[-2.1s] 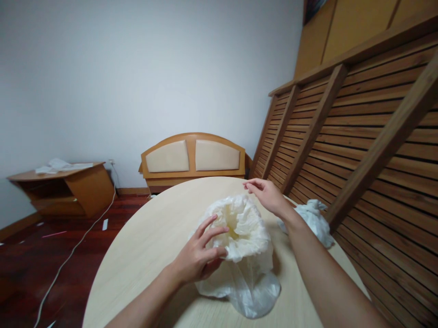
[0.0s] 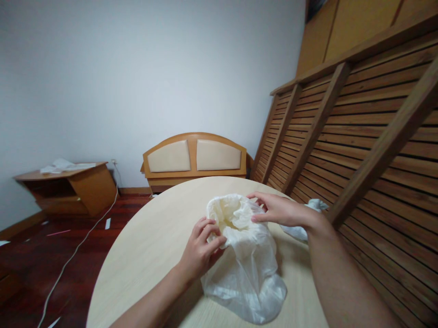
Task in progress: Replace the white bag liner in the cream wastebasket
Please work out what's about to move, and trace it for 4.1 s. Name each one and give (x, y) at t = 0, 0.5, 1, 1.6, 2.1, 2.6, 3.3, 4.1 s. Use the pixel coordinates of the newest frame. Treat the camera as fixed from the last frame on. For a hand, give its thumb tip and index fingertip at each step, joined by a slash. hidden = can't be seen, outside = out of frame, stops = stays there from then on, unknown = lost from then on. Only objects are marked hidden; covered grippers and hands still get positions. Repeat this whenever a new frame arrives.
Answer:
white plastic bag liner: (242, 258) (245, 258) (246, 257) (247, 257) (244, 257) (243, 257) (239, 267) (233, 258)
cream wastebasket: (236, 237) (238, 239) (238, 239) (241, 241) (237, 240) (237, 240) (231, 248) (226, 247)
left hand: (223, 242)/(226, 241) (225, 248)/(230, 246) (228, 250)/(233, 248) (231, 259)/(229, 256) (223, 247)/(222, 244) (221, 246)/(223, 244) (213, 229)/(211, 207) (212, 225)/(216, 215)
right hand: (252, 220)/(243, 202) (240, 206)/(236, 200) (247, 217)/(233, 202) (251, 210)/(233, 195) (246, 207)/(230, 199) (234, 209)/(228, 193) (228, 218)/(217, 218) unknown

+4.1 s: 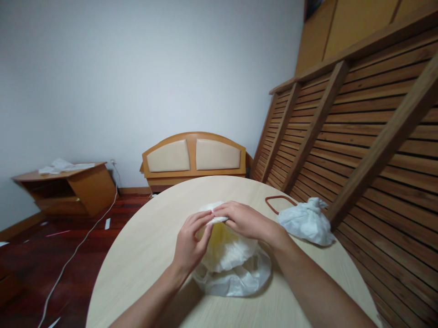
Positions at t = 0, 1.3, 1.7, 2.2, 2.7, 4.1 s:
white plastic bag liner: (231, 257) (224, 251) (224, 250) (223, 251) (237, 262) (234, 258)
cream wastebasket: (224, 246) (218, 241) (218, 241) (217, 240) (225, 245) (222, 243)
left hand: (211, 225)/(214, 215) (200, 218)/(204, 215) (198, 217)/(201, 215) (194, 217)/(198, 212) (221, 217)/(215, 190) (217, 212)/(221, 201)

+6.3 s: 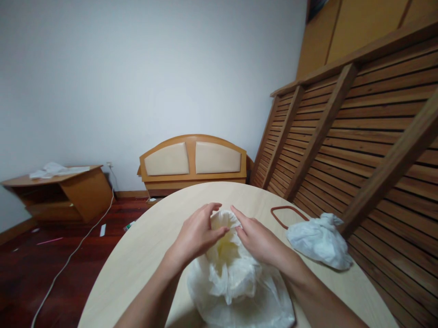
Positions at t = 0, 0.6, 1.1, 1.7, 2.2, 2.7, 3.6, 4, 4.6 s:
white plastic bag liner: (234, 278) (230, 272) (230, 266) (234, 264) (234, 263) (234, 260) (238, 261) (238, 265) (236, 266)
cream wastebasket: (227, 261) (223, 255) (223, 251) (229, 249) (231, 249) stops
left hand: (225, 227)/(221, 208) (210, 212)/(211, 211) (219, 209)/(217, 199) (220, 225)/(214, 242) (223, 236)/(221, 237) (218, 238)/(206, 239) (227, 229)/(222, 237) (224, 219)/(224, 210) (216, 222)/(221, 209)
right hand: (236, 227)/(228, 206) (231, 228)/(228, 209) (228, 219)/(224, 210) (229, 240)/(229, 241) (229, 248)/(237, 248) (241, 247)/(245, 239) (243, 203)/(233, 207) (238, 218)/(229, 211) (235, 215)/(231, 203)

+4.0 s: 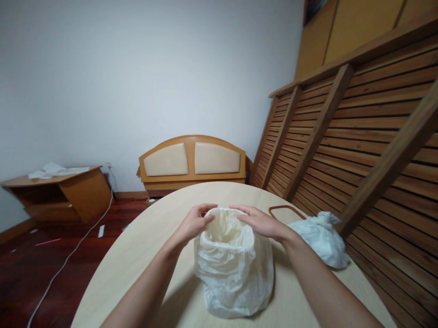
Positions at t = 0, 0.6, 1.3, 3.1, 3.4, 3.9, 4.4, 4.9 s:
white plastic bag liner: (233, 262) (231, 264) (232, 264) (225, 248) (226, 247) (228, 247) (227, 247) (227, 253)
cream wastebasket: (227, 247) (227, 248) (227, 251) (224, 239) (225, 238) (226, 239) (226, 240) (226, 243)
left hand: (219, 216)/(220, 208) (212, 220)/(217, 207) (202, 234)/(196, 206) (211, 271)/(198, 222) unknown
right hand: (233, 216)/(225, 209) (230, 213)/(226, 201) (244, 270)/(245, 203) (234, 269)/(235, 227) (234, 270)/(232, 230) (235, 248)/(248, 216) (240, 246)/(242, 221) (243, 249)/(239, 245)

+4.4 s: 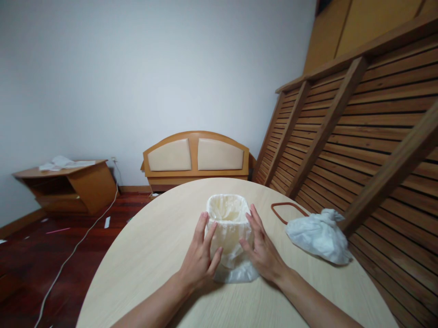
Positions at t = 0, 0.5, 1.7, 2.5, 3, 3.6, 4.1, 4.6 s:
white plastic bag liner: (230, 239) (229, 243) (229, 235) (231, 234) (228, 233) (225, 229) (228, 228) (233, 229)
cream wastebasket: (229, 231) (229, 234) (224, 241) (226, 240) (223, 241) (227, 236) (233, 236) (241, 239)
left hand: (216, 247)/(217, 223) (209, 240)/(218, 230) (233, 283)/(222, 256) (221, 265)/(221, 258) (218, 263)/(218, 267) (228, 260)/(224, 261) (228, 261)/(225, 260) (233, 269)/(231, 268)
right hand: (242, 238)/(245, 214) (245, 241)/(241, 237) (230, 278)/(228, 276) (236, 271)/(232, 273) (234, 273)/(233, 277) (234, 270)/(224, 240) (238, 253)/(236, 255) (229, 275)/(237, 245)

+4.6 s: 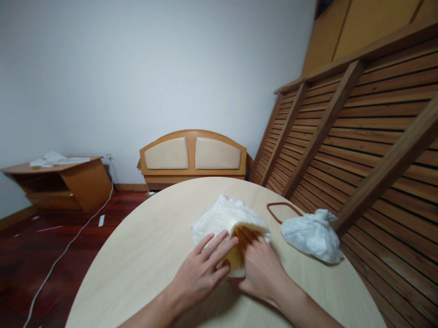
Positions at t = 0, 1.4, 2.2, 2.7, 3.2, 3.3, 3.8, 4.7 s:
white plastic bag liner: (229, 228) (225, 229) (223, 235) (222, 252) (223, 249) stops
cream wastebasket: (236, 238) (225, 232) (223, 232) (221, 239) stops
left hand: (227, 268)/(225, 266) (214, 255)/(213, 249) (207, 251)/(206, 252) (214, 258)/(206, 220) (219, 267)/(194, 212) (211, 263)/(188, 208) (206, 240)/(194, 210) (217, 255)/(192, 211)
right hand: (224, 274)/(233, 244) (232, 253)/(223, 252) (234, 251)/(247, 212) (229, 260)/(244, 212) (229, 260)/(245, 212) (230, 263)/(246, 211) (230, 247)/(245, 212) (238, 254)/(240, 215)

